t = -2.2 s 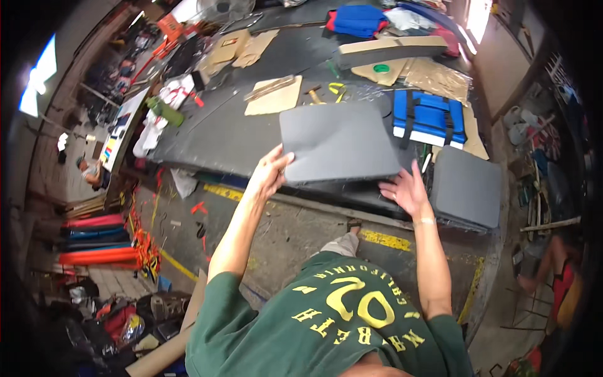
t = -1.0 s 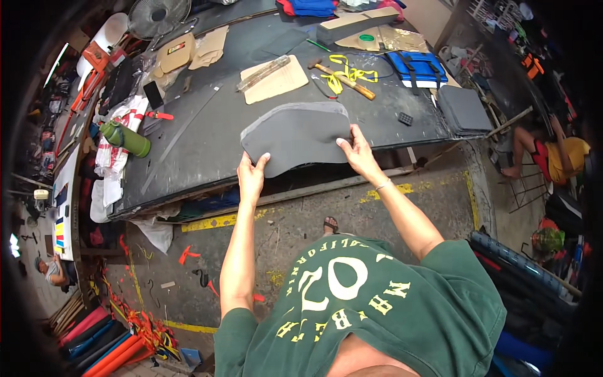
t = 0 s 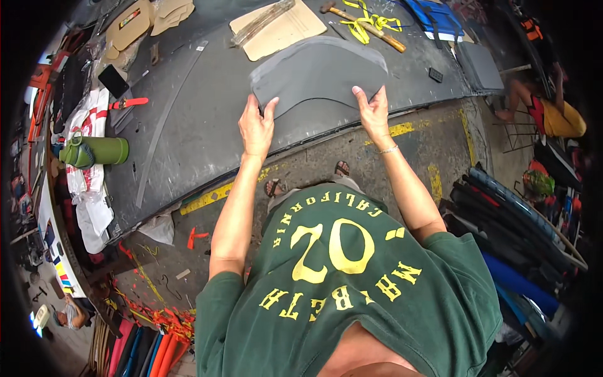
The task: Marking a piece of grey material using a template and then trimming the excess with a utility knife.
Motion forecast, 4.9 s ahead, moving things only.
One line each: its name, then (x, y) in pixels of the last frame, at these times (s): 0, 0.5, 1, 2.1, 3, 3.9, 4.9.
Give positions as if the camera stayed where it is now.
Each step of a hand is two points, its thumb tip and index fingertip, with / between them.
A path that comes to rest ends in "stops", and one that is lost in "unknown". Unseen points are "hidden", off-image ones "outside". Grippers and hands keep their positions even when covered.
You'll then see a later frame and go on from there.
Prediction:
grey rounded sheets: (318, 74) (315, 77) (302, 96) (303, 105) (298, 104) (299, 102) (286, 95)
left hand: (278, 101)/(262, 102) (273, 107)/(259, 105) (269, 105)/(260, 108) (249, 108)/(250, 113) (245, 101)/(242, 103) (255, 101)/(253, 102) (215, 114)/(214, 118)
right hand: (356, 87)/(366, 75) (351, 86)/(361, 74) (329, 72)/(336, 64) (342, 80)/(346, 79) (344, 75)/(344, 75) (348, 76)/(350, 75) (314, 82)/(314, 80)

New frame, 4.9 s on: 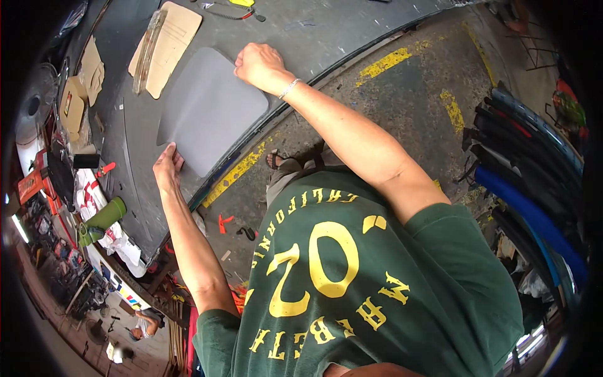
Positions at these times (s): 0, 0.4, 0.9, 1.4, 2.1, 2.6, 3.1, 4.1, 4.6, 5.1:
grey rounded sheets: (211, 108) (223, 116) (239, 108) (232, 108) (238, 99) (238, 99) (238, 99) (238, 99) (238, 99) hidden
beige cardboard template: (167, 47) (167, 47) (167, 47) (167, 47) (167, 47) (167, 47) (167, 47) (192, 24) (239, 94) (242, 103)
long metal weight bar: (149, 51) (149, 51) (149, 51) (149, 51) (149, 51) (146, 45) (143, 64) (208, 66) (264, 76) (264, 76)
left hand: (175, 143)/(177, 144) (189, 130)/(187, 132) (273, 131)/(270, 125) (269, 137)/(263, 133) (259, 127)/(254, 117) (261, 131)/(255, 114) (267, 130)/(241, 98) (262, 124)/(237, 92) (198, 123)/(196, 116) (216, 116)/(195, 109)
right hand: (242, 70)/(243, 67) (266, 54)/(274, 55) (256, 47)/(253, 41) (217, 62)/(217, 57) outside (190, 22)/(171, 21) (210, 26)/(203, 15) outside (309, 69)/(304, 37) (303, 70)/(297, 46)

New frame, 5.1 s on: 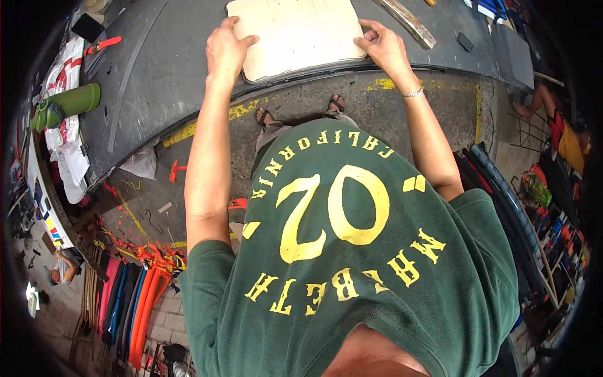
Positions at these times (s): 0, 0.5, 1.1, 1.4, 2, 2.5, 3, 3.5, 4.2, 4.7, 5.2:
long metal weight bar: (405, 20) (405, 20) (405, 20) (405, 20) (405, 20) (405, 20) (405, 20) (405, 20) (405, 20) (405, 20) outside
left hand: (256, 35)/(238, 19) (241, 35)/(233, 26) (244, 36)/(237, 24) (245, 38)/(238, 25) (243, 39)/(235, 26) (241, 41)/(233, 28) (243, 39)/(234, 27) (293, 36)/(280, 15) (323, 35)/(295, 9) (325, 41)/(292, 8) (303, 43)/(284, 14)
right hand: (358, 40)/(363, 20) (357, 40)/(360, 22) (360, 42)/(358, 21) (360, 43)/(360, 21) (357, 44)/(359, 24) (361, 44)/(359, 27) (364, 44)/(363, 29) (354, 49)/(355, 28) (363, 48)/(364, 29) (367, 42)/(370, 25) (398, 28)/(412, 17)

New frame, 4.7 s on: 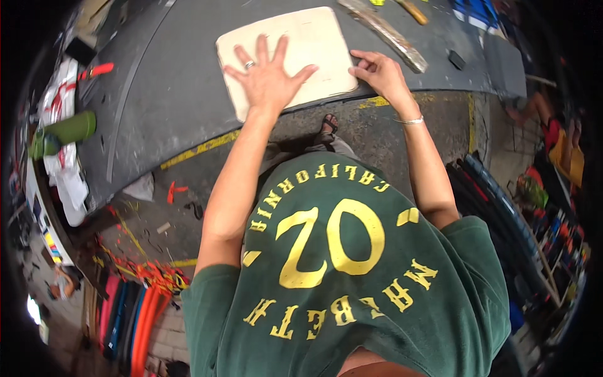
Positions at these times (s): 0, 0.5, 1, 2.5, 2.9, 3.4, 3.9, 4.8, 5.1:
beige cardboard template: (287, 60) (286, 60) (286, 60) (270, 97) (266, 110) (288, 86) (290, 87) (276, 69) (263, 75)
long metal weight bar: (384, 33) (371, 26) (305, 33) (261, 83) stops
left hand: (320, 70)/(287, 35) (298, 72)/(279, 40) (293, 82)/(278, 53) (228, 55)/(224, 52) (202, 135)/(196, 129) (233, 137)/(240, 129) (247, 132)/(252, 118) (229, 109)/(216, 103) (216, 108)/(211, 107)
right hand: (361, 68)/(364, 50) (392, 51)/(405, 38) (339, 55)/(347, 36) (323, 67)/(328, 56) (333, 88)/(340, 71) (370, 118)/(376, 111) (370, 122)/(375, 112) (360, 106)/(361, 94) (384, 39)/(387, 31)

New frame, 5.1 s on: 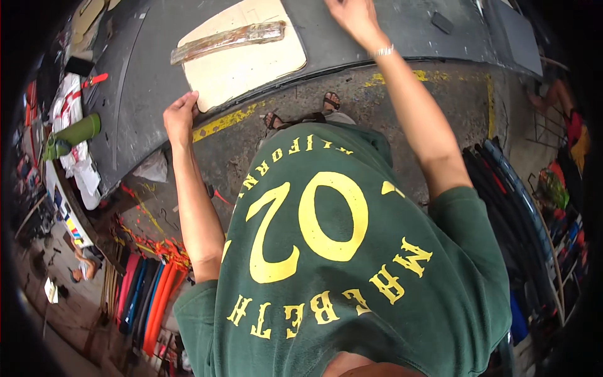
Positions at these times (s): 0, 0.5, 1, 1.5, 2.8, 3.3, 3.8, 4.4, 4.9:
beige cardboard template: (243, 54) (243, 54) (276, 47) (261, 48) (262, 55) (266, 59) (268, 60) (260, 47) (291, 47)
utility knife: hidden hidden (296, 46) (272, 77) (251, 83) (247, 85) (246, 86) (255, 95) (307, 100)
left hand: (196, 92)/(195, 92) (202, 105)/(192, 103) (220, 93)/(217, 88) (241, 71)/(236, 60) (246, 71)/(238, 60) (244, 74)/(236, 62) (245, 74)/(238, 62) (250, 74)/(246, 62) (291, 95)/(308, 91)
right hand: outside outside (312, 44)/(328, 50) (287, 76)/(291, 61) (260, 84)/(266, 81) (260, 87)/(265, 83) (259, 88)/(264, 84) (266, 96)/(273, 94) (301, 103)/(306, 107)

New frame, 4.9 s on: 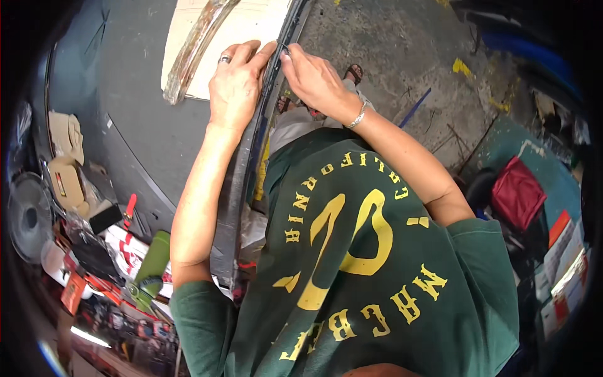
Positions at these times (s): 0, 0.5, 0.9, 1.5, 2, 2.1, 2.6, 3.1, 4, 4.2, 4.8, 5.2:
beige cardboard template: (226, 36) (233, 36) (231, 38) (227, 39) (218, 53) (216, 58) (178, 128) (177, 130) (189, 79) (184, 72) (206, 74) (247, 37)
utility knife: (285, 51) (283, 48) (282, 47) (286, 45) (379, 78) (393, 85) (255, 85) (218, 89) (270, 65) (302, 51) (273, 99) (318, 75)
left hand: (266, 65)/(276, 44) (273, 65)/(282, 46) (273, 66)/(282, 46) (273, 65)/(281, 46) (280, 51)/(264, 43) (266, 52)/(250, 45) (196, 102)/(188, 103) (197, 97)/(191, 98) (223, 80)/(212, 75) (234, 69)/(223, 64) (147, 68)/(148, 67) (198, 2)/(198, 6)
right hand: (286, 60)/(296, 59) (286, 57)/(295, 56) (286, 58)/(295, 56) (290, 57)/(300, 56) (359, 48)/(370, 52) (362, 62)/(371, 64) (264, 89)/(259, 79) (226, 86)/(222, 81) (268, 75)/(268, 63) (301, 58)/(308, 55) (275, 115)/(281, 113) (307, 85)/(312, 87)

